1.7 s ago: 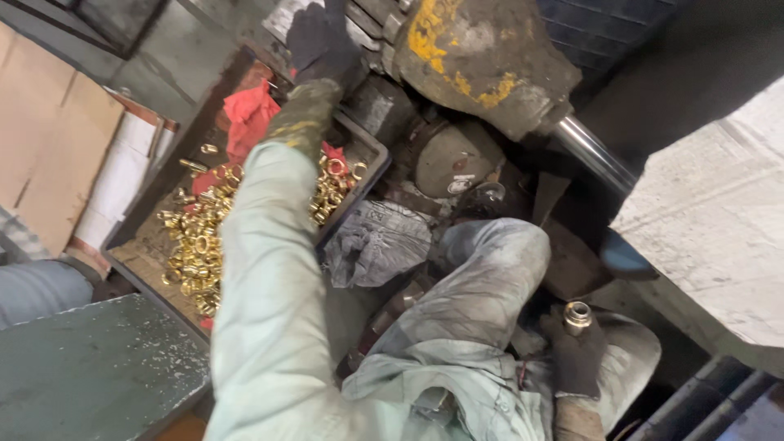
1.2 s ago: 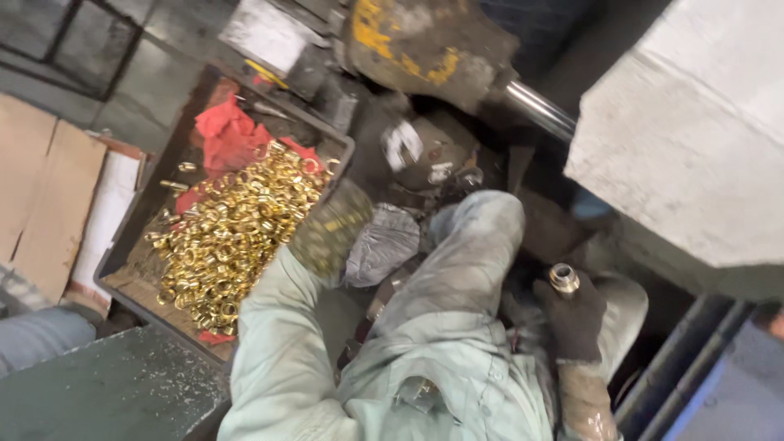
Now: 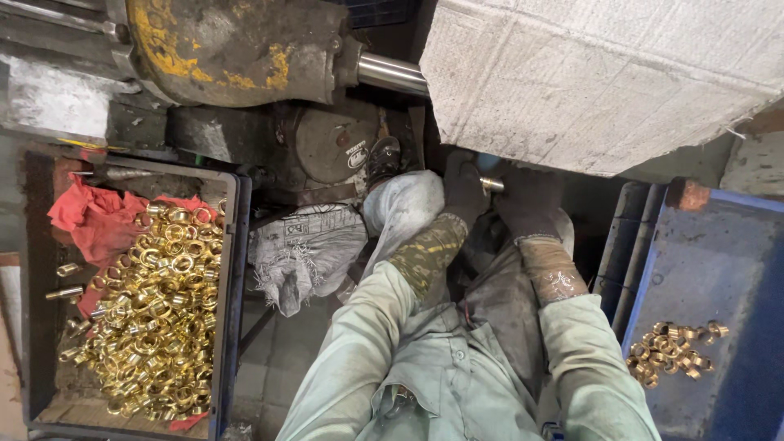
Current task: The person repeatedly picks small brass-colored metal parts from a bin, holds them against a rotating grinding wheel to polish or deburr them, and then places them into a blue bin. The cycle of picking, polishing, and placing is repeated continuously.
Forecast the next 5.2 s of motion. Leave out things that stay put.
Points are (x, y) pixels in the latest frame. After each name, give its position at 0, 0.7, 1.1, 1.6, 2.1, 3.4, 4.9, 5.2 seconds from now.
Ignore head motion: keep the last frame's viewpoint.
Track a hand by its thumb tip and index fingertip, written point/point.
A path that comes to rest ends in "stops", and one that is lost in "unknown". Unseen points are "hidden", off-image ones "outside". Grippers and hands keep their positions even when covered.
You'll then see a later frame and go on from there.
steel mandrel rod: (495, 185) (494, 183) (495, 184) (495, 184) (494, 184) (477, 296) (414, 293) (429, 284)
small brass ring: (485, 184) (485, 182) (484, 181) (484, 181) (483, 181) (473, 274) (357, 256) hidden
left hand: (477, 168)/(476, 154) (476, 172)/(475, 160) (468, 159)/(473, 152) (468, 162)/(473, 155) (474, 167)/(474, 158) (487, 249)/(495, 249) (365, 273)/(364, 242) (194, 266)/(169, 243)
right hand: (500, 191)/(500, 181) (499, 191)/(504, 182) (497, 187)/(500, 180) (499, 188)/(499, 176) (497, 188)/(501, 175) (464, 327)/(458, 299) (422, 313)/(410, 275) (430, 305)/(424, 269)

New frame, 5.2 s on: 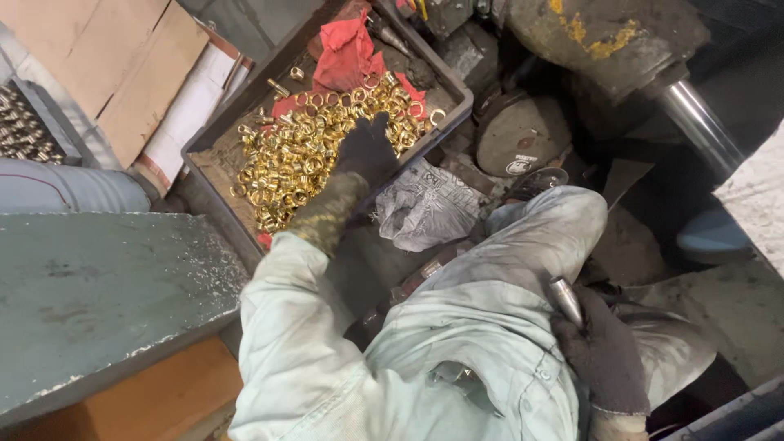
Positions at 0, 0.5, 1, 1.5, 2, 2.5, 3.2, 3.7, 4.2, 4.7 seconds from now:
steel mandrel rod: (567, 303) (647, 395) outside outside outside (629, 360) (602, 348) (577, 362) (594, 338) (600, 305)
small brass ring: hidden hidden hidden hidden outside (616, 334) (605, 336) (586, 330) (613, 304) (616, 270)
reddish polishing compound block: outside outside outside outside outside outside outside outside (754, 353) (655, 261)
left hand: (385, 144)/(383, 114) (378, 123)/(371, 106) (487, 159)/(485, 134) (547, 220)/(559, 198) (611, 404)/(653, 390) (592, 332)/(627, 323) (577, 333)/(604, 321) (553, 343)/(584, 343) (573, 333)/(615, 316) (615, 264)/(624, 274)
right hand: (556, 318)/(571, 288) (622, 403)/(653, 381) outside outside outside (608, 365)/(639, 341) (586, 349)/(611, 335) outside (717, 346)/(725, 342) (650, 267)/(638, 264)

